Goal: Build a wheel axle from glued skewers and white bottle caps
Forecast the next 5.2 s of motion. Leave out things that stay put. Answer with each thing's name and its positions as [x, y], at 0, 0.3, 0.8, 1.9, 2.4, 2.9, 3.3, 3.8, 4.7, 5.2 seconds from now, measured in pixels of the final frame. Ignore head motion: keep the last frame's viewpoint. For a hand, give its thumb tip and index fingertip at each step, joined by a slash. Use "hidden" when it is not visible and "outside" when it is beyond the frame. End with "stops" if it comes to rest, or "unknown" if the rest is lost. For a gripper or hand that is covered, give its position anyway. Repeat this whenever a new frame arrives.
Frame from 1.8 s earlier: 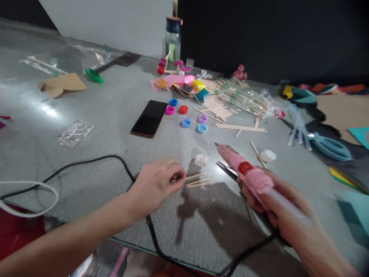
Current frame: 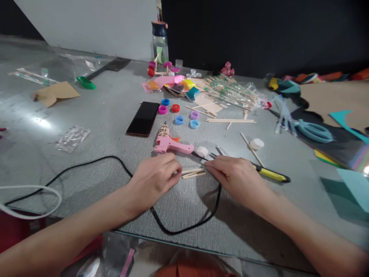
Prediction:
left hand: [180, 173]/[178, 174] [182, 171]/[179, 173] [182, 174]/[182, 175] [183, 176]/[181, 176] [183, 175]/[181, 176] [183, 174]/[181, 179] [185, 178]/[185, 178] [181, 176]/[183, 176] [186, 175]/[185, 179] [186, 176]/[185, 180]
right hand: [208, 168]/[208, 173] [206, 167]/[206, 172] [207, 168]/[207, 172] [204, 178]/[206, 177] [204, 177]/[206, 176] [207, 174]/[208, 180] [205, 178]/[207, 179] [207, 177]/[208, 180] [208, 177]/[211, 184] [207, 175]/[211, 185]

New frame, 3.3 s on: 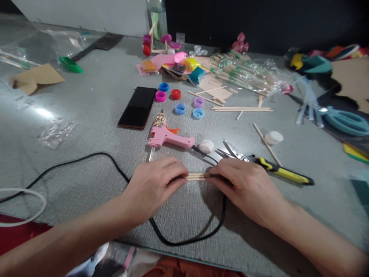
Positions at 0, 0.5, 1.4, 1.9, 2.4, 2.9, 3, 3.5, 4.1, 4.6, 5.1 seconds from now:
left hand: [186, 179]/[186, 179] [181, 176]/[183, 176] [187, 177]/[186, 180] [186, 177]/[185, 181] [181, 178]/[182, 176] [182, 176]/[181, 178] [182, 176]/[181, 178] [183, 176]/[182, 180] [182, 182]/[179, 185] [179, 181]/[175, 183] [180, 186]/[178, 184]
right hand: [209, 179]/[211, 180] [212, 178]/[213, 181] [213, 177]/[216, 185] [211, 176]/[216, 187] [212, 178]/[210, 179] [213, 176]/[216, 183] [214, 176]/[215, 183] [214, 177]/[216, 187] [213, 178]/[216, 188] [220, 182]/[212, 177] [224, 188]/[210, 174]

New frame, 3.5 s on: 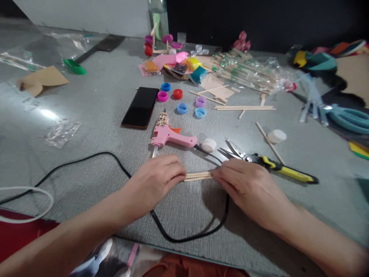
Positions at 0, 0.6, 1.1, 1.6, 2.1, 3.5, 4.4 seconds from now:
short wooden skewer piece: [198, 175] [197, 175] [197, 176] [196, 176] [197, 176] [198, 175] [208, 169]
pair of short wooden skewer pieces: [198, 178] [197, 179] [197, 180] [196, 179] [197, 180] [199, 179] [208, 173]
left hand: [186, 175]/[184, 179] [185, 181]/[182, 183] [182, 180]/[178, 182] [183, 184]/[181, 183] [185, 182]/[180, 186] [192, 181]/[188, 171] [200, 175]/[193, 188]
right hand: [217, 175]/[219, 186] [215, 177]/[219, 187] [223, 181]/[215, 176] [226, 187]/[213, 172] [228, 189]/[220, 189] [216, 180]/[216, 180] [227, 174]/[225, 170]

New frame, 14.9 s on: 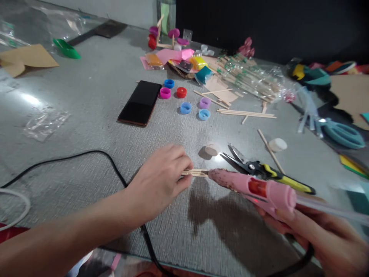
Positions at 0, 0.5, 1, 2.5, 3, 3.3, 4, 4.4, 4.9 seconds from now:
pink hot glue gun: hidden hidden hidden [141, 176] [163, 202] stops
short wooden skewer piece: [195, 170] [195, 170] [194, 170] [196, 210] [191, 177] [194, 178] stops
pair of short wooden skewer pieces: [195, 174] [195, 174] [194, 174] [197, 218] [190, 182] [193, 182] stops
left hand: [191, 174]/[189, 176] [190, 173]/[189, 175] [193, 175]/[191, 174] [114, 166]/[122, 150] [181, 173]/[177, 172] [183, 173]/[177, 174] [178, 174]/[173, 175] [182, 172]/[173, 178] [181, 172]/[173, 177]

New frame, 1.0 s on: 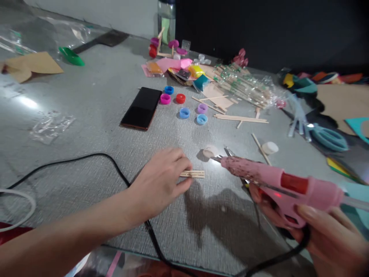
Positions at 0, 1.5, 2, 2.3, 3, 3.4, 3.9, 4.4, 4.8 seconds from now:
pink hot glue gun: hidden [144, 177] [164, 201] stops
short wooden skewer piece: [193, 172] [195, 202] [190, 177] [193, 178] stops
pair of short wooden skewer pieces: [193, 175] [196, 209] [190, 181] [192, 182] stops
left hand: [192, 176]/[190, 175] [126, 165]/[134, 151] [181, 175]/[177, 174] [182, 174]/[177, 176] [178, 175]/[173, 176] [182, 174]/[173, 179] [181, 173]/[173, 178] [182, 174]/[176, 181] [182, 176]/[176, 183]

